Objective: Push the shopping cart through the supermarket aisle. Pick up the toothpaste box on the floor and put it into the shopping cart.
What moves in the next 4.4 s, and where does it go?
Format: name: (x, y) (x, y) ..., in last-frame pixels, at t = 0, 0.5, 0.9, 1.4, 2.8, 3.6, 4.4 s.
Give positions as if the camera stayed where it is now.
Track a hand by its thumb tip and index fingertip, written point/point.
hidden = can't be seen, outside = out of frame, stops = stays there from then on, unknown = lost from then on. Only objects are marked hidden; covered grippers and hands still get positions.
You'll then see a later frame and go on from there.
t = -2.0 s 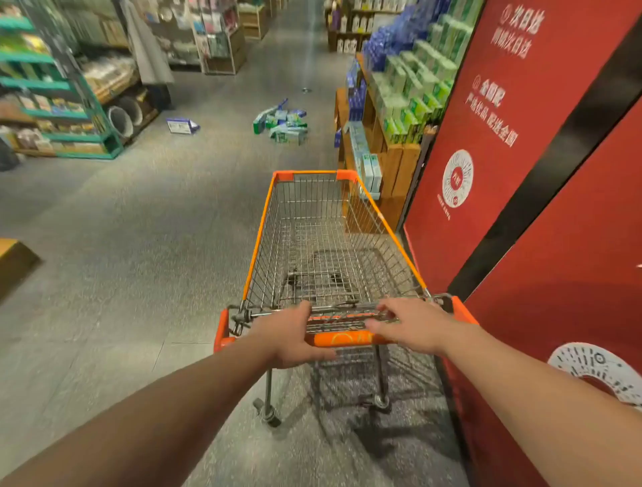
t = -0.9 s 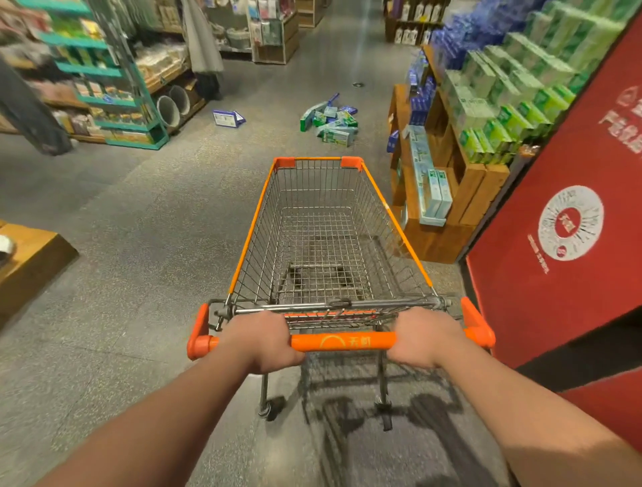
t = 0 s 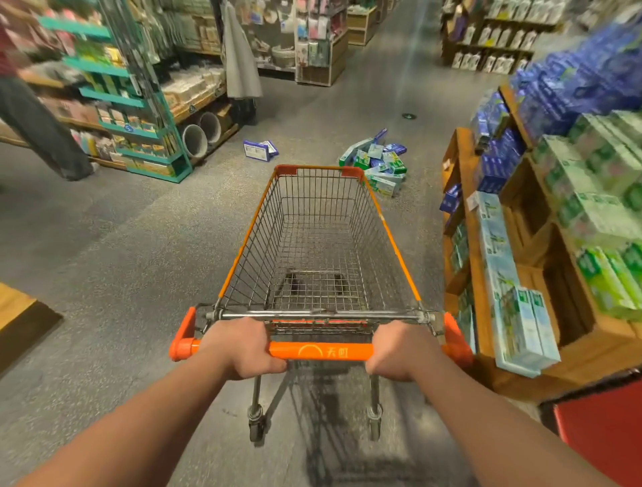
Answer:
orange-trimmed wire shopping cart: (317, 259) (299, 150) (297, 101) (295, 70) (339, 144) stops
left hand: (292, 364)/(251, 355) (297, 198)/(278, 203) (290, 137)/(267, 145) (289, 97)/(267, 104) (290, 56)/(281, 63) (374, 72)/(368, 74) (389, 134)/(385, 135)
right hand: (373, 361)/(381, 355) (334, 202)/(344, 204) (323, 143)/(331, 144) (314, 103)/(321, 106) (297, 67)/(304, 72) (383, 74)/(387, 79) (390, 131)/(391, 134)

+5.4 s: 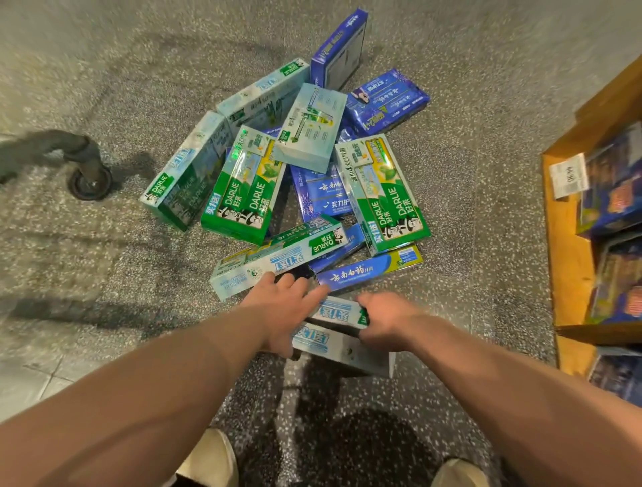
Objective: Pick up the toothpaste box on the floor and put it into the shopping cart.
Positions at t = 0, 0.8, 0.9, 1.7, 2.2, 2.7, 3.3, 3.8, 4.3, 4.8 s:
green and white Darlie toothpaste box: (341, 350) (333, 336) (334, 337) (332, 351) (335, 337) (431, 250) hidden hidden hidden hidden
green and white Darlie toothpaste box: (336, 311) (339, 307) (337, 308) (335, 321) (336, 306) (275, 91) hidden hidden hidden hidden
left hand: (296, 349)/(325, 282) (284, 350)/(296, 287) (287, 354)/(296, 294) (336, 357)/(323, 309) (333, 323)/(322, 301) (320, 166)/(270, 171) unknown
right hand: (358, 331)/(349, 313) (370, 362)/(382, 279) (373, 360)/(380, 279) (386, 339)/(348, 288) (392, 323)/(359, 302) (631, 343)/(560, 213) unknown

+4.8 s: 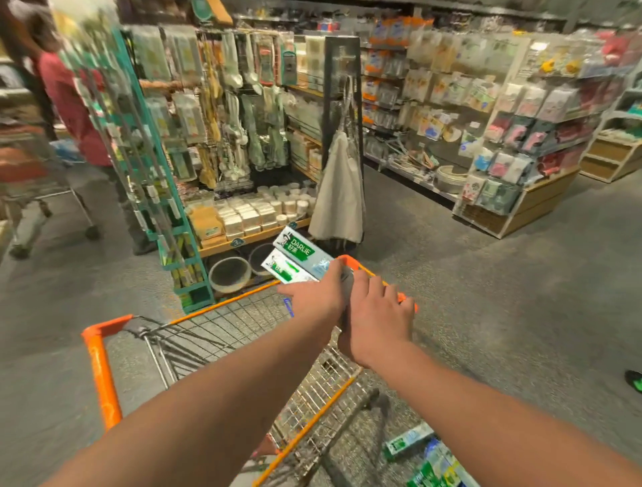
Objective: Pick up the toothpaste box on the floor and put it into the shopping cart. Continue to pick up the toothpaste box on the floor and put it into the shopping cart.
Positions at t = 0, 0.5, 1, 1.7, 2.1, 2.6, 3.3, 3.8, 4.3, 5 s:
green and white Darlie toothpaste box: (311, 257) (304, 300) (289, 336) (284, 386) (275, 399) (273, 402) (278, 412) stops
green and white Darlie toothpaste box: (292, 271) (288, 294) (279, 328) (271, 380) (261, 392) (261, 401) (265, 410) (265, 410) hidden hidden
left hand: (336, 257)/(296, 285) (270, 312)/(309, 270) (269, 336)/(285, 317) (269, 385)/(283, 375) (256, 396)/(275, 382) (271, 403)/(279, 383) (275, 360)/(272, 349) (339, 345)/(337, 321) (513, 467)/(504, 431) (510, 482)/(498, 458)
right hand: (350, 320)/(362, 268) (301, 320)/(315, 284) (297, 348)/(301, 317) (285, 384)/(295, 378) (282, 403)/(289, 389) (276, 424)/(287, 395) (278, 365)/(289, 352) (355, 353)/(373, 339) (570, 485)/(585, 484) outside

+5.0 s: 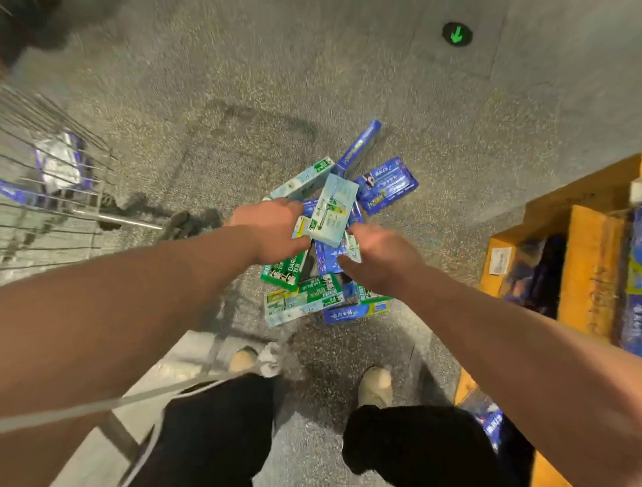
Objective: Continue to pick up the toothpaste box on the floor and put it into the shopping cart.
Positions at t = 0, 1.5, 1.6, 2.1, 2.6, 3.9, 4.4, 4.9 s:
green and white Darlie toothpaste box: (304, 299) (292, 293) (294, 282) (299, 276) (303, 278) (262, 273) hidden hidden
green and white Darlie toothpaste box: (286, 266) (280, 247) (277, 245) (306, 250) (309, 250) (261, 233) hidden hidden
left hand: (311, 234)/(295, 211) (275, 267)/(260, 255) (266, 266)/(253, 254) (294, 264)/(278, 254) (297, 289)/(288, 246) (249, 290)/(231, 232) unknown
right hand: (340, 256)/(350, 236) (323, 288)/(315, 280) (326, 282)/(318, 271) (322, 275)/(317, 253) (322, 275)/(319, 255) (298, 267)/(282, 201) unknown

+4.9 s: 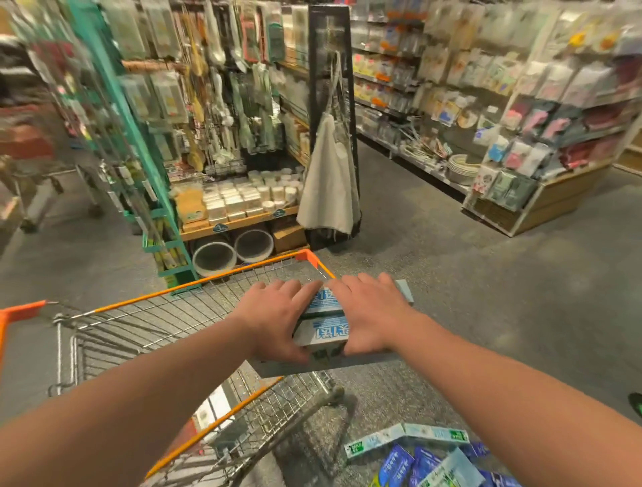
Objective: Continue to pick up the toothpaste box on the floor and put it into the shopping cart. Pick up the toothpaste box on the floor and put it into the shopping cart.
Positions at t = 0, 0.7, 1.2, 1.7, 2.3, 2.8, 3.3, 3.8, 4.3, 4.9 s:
green and white Darlie toothpaste box: (326, 339) (245, 295) (239, 343) (231, 377) (228, 383) (226, 377) (213, 363) hidden hidden hidden
green and white Darlie toothpaste box: (329, 300) (255, 284) (250, 336) (245, 367) (240, 370) (236, 365) (227, 359) hidden hidden hidden
left hand: (321, 354)/(320, 275) (243, 305)/(250, 276) (237, 338)/(252, 324) (227, 371)/(247, 355) (225, 380)/(248, 357) (221, 366)/(243, 349) (248, 335)/(257, 319) (376, 461)/(383, 412) outside outside
right hand: (329, 351)/(329, 288) (250, 313)/(264, 278) (257, 332)/(259, 330) (239, 379)/(247, 374) (234, 389)/(250, 366) (232, 376)/(245, 360) (252, 340)/(267, 328) (383, 478)/(415, 436) outside outside

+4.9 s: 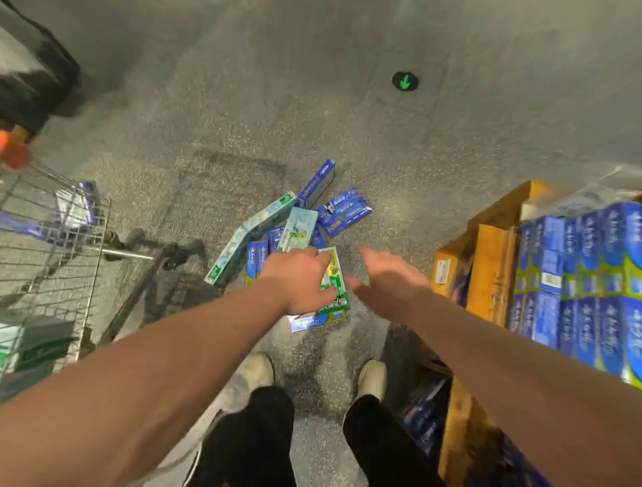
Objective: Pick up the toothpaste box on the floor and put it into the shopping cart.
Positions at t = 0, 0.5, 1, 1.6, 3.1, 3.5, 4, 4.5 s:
pale blue Darlie toothpaste box: (298, 230) (298, 230) (298, 232) (296, 236) (308, 252) (305, 244) (304, 256) (305, 256)
green and white Darlie toothpaste box: (333, 281) (333, 281) (328, 282) (329, 284) (319, 259) (313, 257) (307, 268) (307, 266)
left hand: (336, 287)/(321, 262) (330, 281)/(319, 269) (304, 252)/(291, 246) (305, 251)/(277, 245) (307, 278)/(301, 267) (319, 278)/(298, 262) (307, 281)/(293, 259) (298, 275)/(293, 256)
right hand: (351, 276)/(360, 252) (333, 281)/(340, 271) (328, 272)/(342, 264) (323, 274)/(336, 273) (317, 254)/(325, 255) (314, 259)/(317, 258) (318, 262)/(300, 241) (319, 265)/(303, 247)

